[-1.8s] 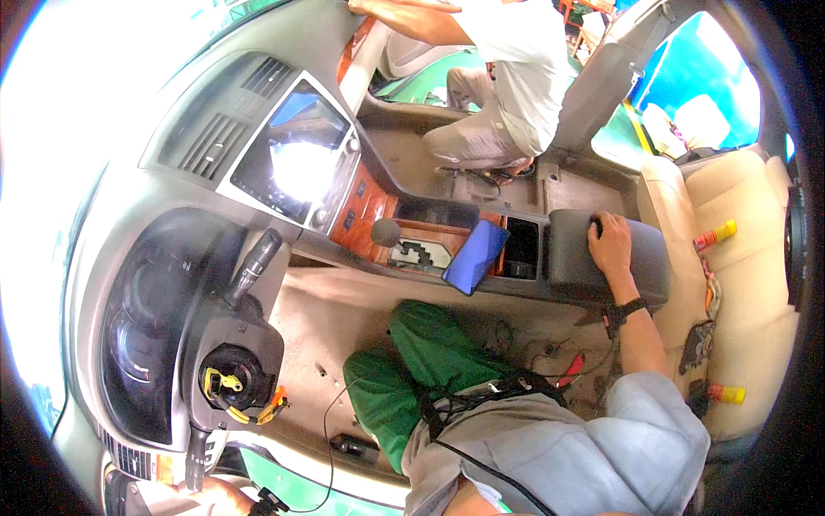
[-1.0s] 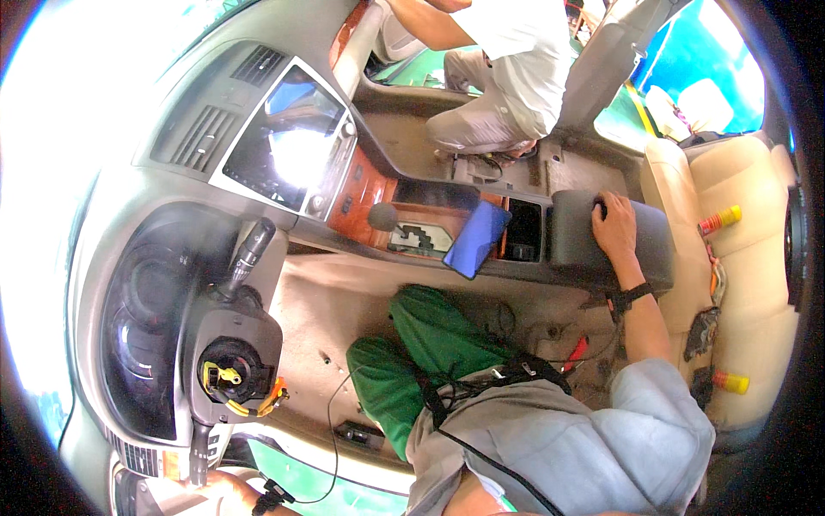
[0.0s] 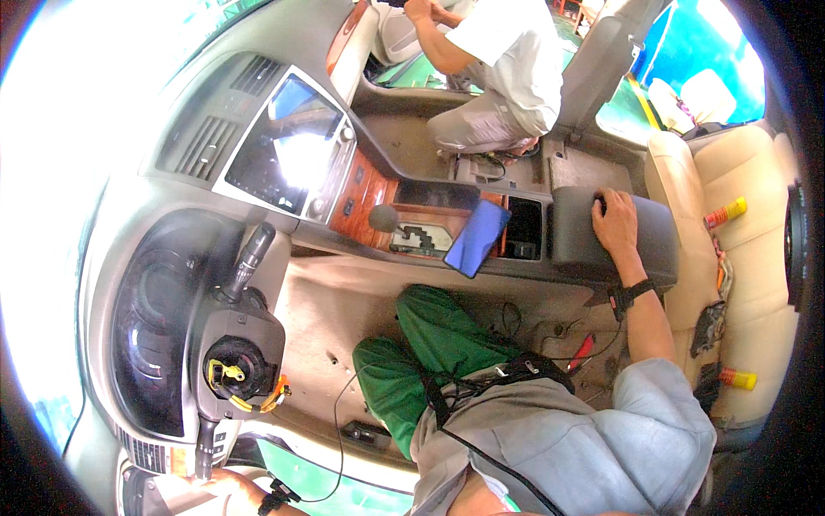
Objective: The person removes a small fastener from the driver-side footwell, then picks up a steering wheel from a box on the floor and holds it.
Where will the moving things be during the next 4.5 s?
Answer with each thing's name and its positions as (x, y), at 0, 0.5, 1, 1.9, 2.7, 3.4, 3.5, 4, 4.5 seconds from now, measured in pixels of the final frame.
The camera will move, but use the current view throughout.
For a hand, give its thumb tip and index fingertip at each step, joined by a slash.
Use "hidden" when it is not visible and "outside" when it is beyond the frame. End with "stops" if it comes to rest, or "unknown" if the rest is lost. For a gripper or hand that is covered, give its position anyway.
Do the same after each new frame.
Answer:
left hand: (196, 474)/(185, 473) (251, 462)/(246, 459) (362, 379)/(361, 380) (404, 338)/(395, 344) (392, 346)/(383, 352) (395, 342)/(387, 349) (398, 342)/(390, 350) (366, 406)/(365, 411) (405, 451)/(399, 459)
right hand: (599, 202)/(602, 195) (596, 203)/(600, 197) (592, 207)/(597, 198) (537, 237)/(538, 227) (533, 240)/(534, 233) (536, 233)/(539, 228) (537, 232)/(539, 227) (543, 221)/(540, 213) (547, 222)/(544, 215)

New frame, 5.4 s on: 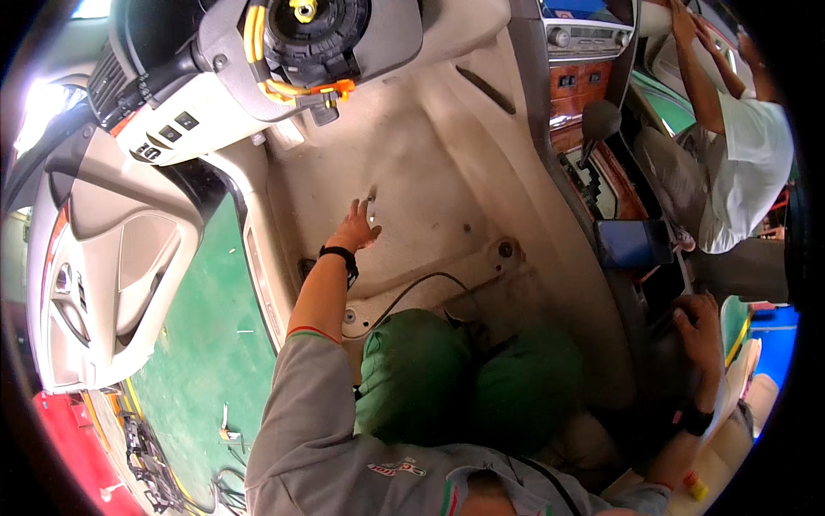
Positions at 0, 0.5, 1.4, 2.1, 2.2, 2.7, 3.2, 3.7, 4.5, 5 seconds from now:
left hand: (378, 228)/(365, 198) (374, 212)/(376, 195) (359, 257)/(355, 239) (360, 252)/(355, 241) (361, 252)/(357, 240) (355, 250)/(351, 238) (355, 249)/(351, 239) (352, 248)/(348, 239) (326, 248)/(327, 239) (327, 260)/(323, 249)
right hand: (681, 315)/(681, 305) (682, 318)/(686, 309) (702, 302)/(703, 301) (543, 252)/(543, 234) (536, 225)/(533, 200) (547, 184)/(544, 158) (553, 182)/(569, 150) (548, 182)/(560, 154) (553, 177)/(561, 156) (554, 176)/(560, 157)

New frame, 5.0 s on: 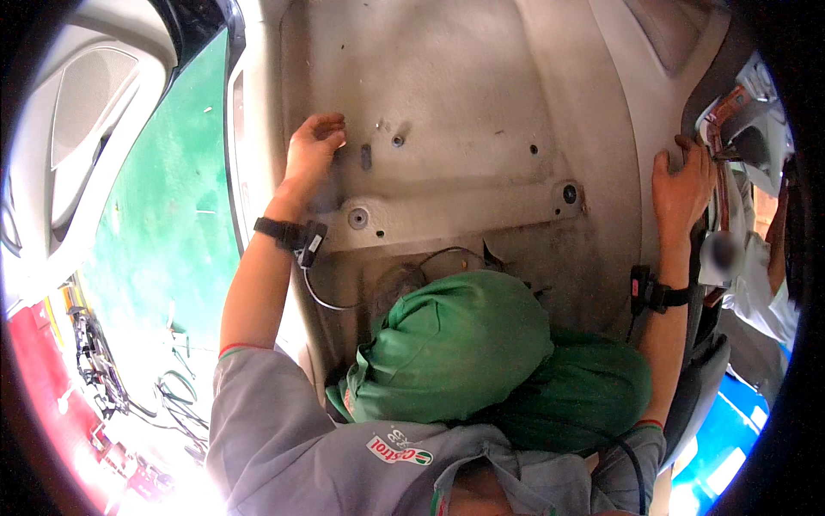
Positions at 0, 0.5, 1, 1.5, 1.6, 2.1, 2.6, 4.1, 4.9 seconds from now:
left hand: (342, 134)/(339, 119) (392, 134)/(389, 121) (360, 125)/(369, 128) (251, 158)/(262, 156) (286, 145)/(294, 141) (365, 114)/(351, 104) (315, 117)/(320, 116) (172, 306)/(160, 314) (390, 148)/(392, 133)
right hand: (670, 153)/(684, 139) (671, 154)/(684, 141) (666, 154)/(678, 140) (665, 156)/(677, 141) (666, 156)/(678, 142) (660, 154)/(675, 142) (656, 151)/(674, 143) (650, 151)/(668, 137) (646, 147)/(667, 142)

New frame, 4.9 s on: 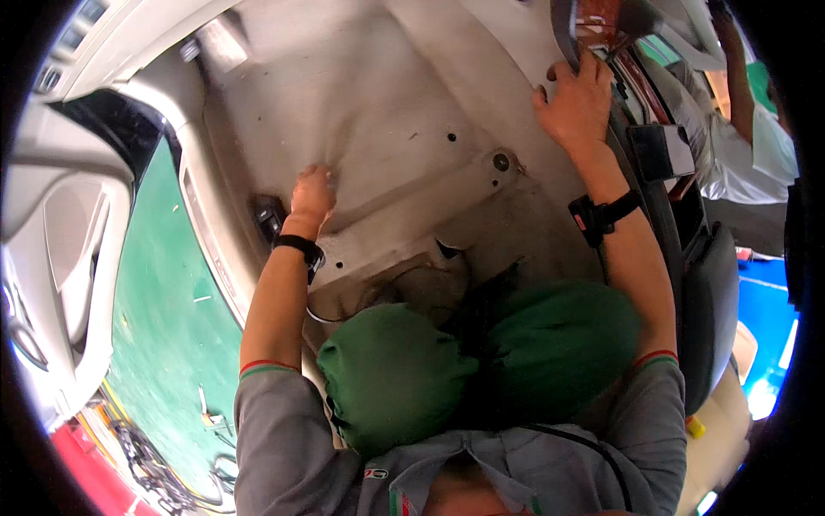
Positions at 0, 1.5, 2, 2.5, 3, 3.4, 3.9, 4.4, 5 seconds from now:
left hand: (331, 187)/(329, 174) (474, 159)/(474, 145) (494, 171)/(497, 157) (484, 153)/(480, 138) (468, 139)/(469, 127) (467, 139)/(468, 128) (471, 140)/(475, 130) (470, 138)/(474, 130) (482, 153)/(483, 145)
right hand: (543, 85)/(562, 70) (644, 406)/(647, 399) (568, 486)/(571, 489) stops

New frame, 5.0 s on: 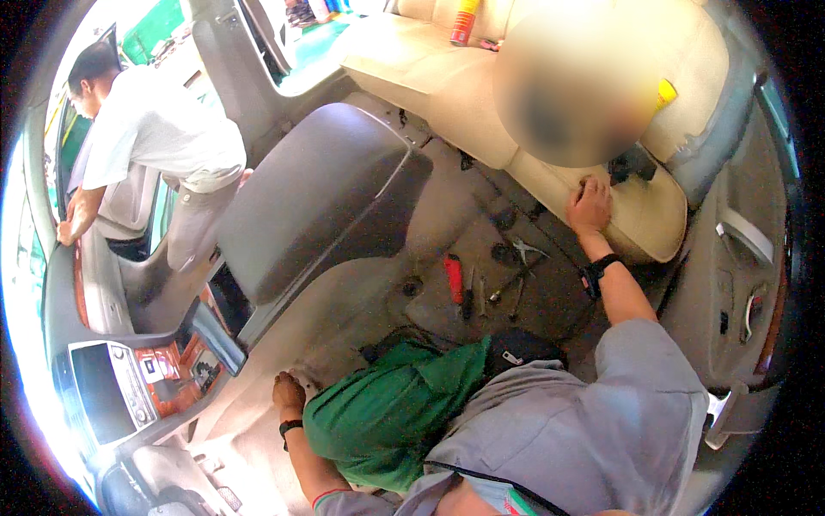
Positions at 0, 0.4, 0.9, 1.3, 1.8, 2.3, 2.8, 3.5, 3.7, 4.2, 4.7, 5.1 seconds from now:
left hand: (295, 380)/(290, 378) (301, 361)/(297, 358) (259, 361)/(253, 360) (316, 478)/(318, 480) (425, 500)/(431, 504) (432, 496)/(435, 500) (433, 497)/(436, 501) (437, 498)/(439, 501) (441, 497)/(442, 502) (444, 495)/(446, 497) (452, 479)/(453, 485) (431, 479)/(437, 486)
right hand: (581, 188)/(587, 182) (572, 168)/(577, 159) (502, 135)/(507, 121) (269, 370)/(261, 362) (302, 450)/(292, 444) (304, 430)/(303, 424) (304, 428)/(304, 421) (308, 433)/(307, 426) (310, 436)/(310, 430) (304, 426)/(304, 422) (296, 399)/(297, 397) (261, 369)/(261, 364)

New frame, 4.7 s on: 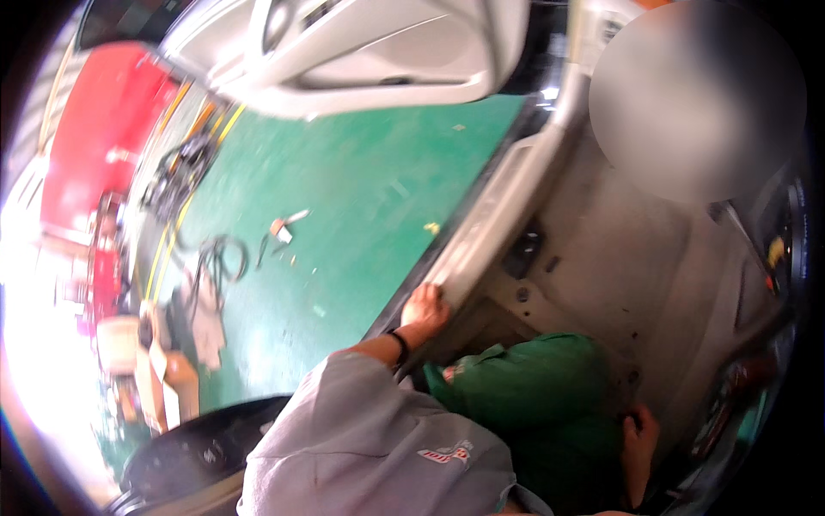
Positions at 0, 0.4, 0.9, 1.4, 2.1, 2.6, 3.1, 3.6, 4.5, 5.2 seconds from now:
left hand: (441, 302)/(436, 292) (465, 302)/(455, 291) (457, 306)/(452, 299) (436, 305)/(433, 294) (455, 315)/(449, 303) (459, 317)/(452, 306) (293, 430)/(287, 428) (252, 464)/(243, 458) (280, 474)/(275, 476) (287, 464)/(284, 472)
right hand: (627, 419)/(627, 413) (666, 374)/(666, 371) (642, 354)/(643, 344) (553, 194)/(556, 191) (502, 248)/(505, 226) (512, 251)/(513, 228) (508, 240)/(514, 226) (519, 239)/(524, 235) (579, 224)/(587, 222) (565, 184)/(573, 180)

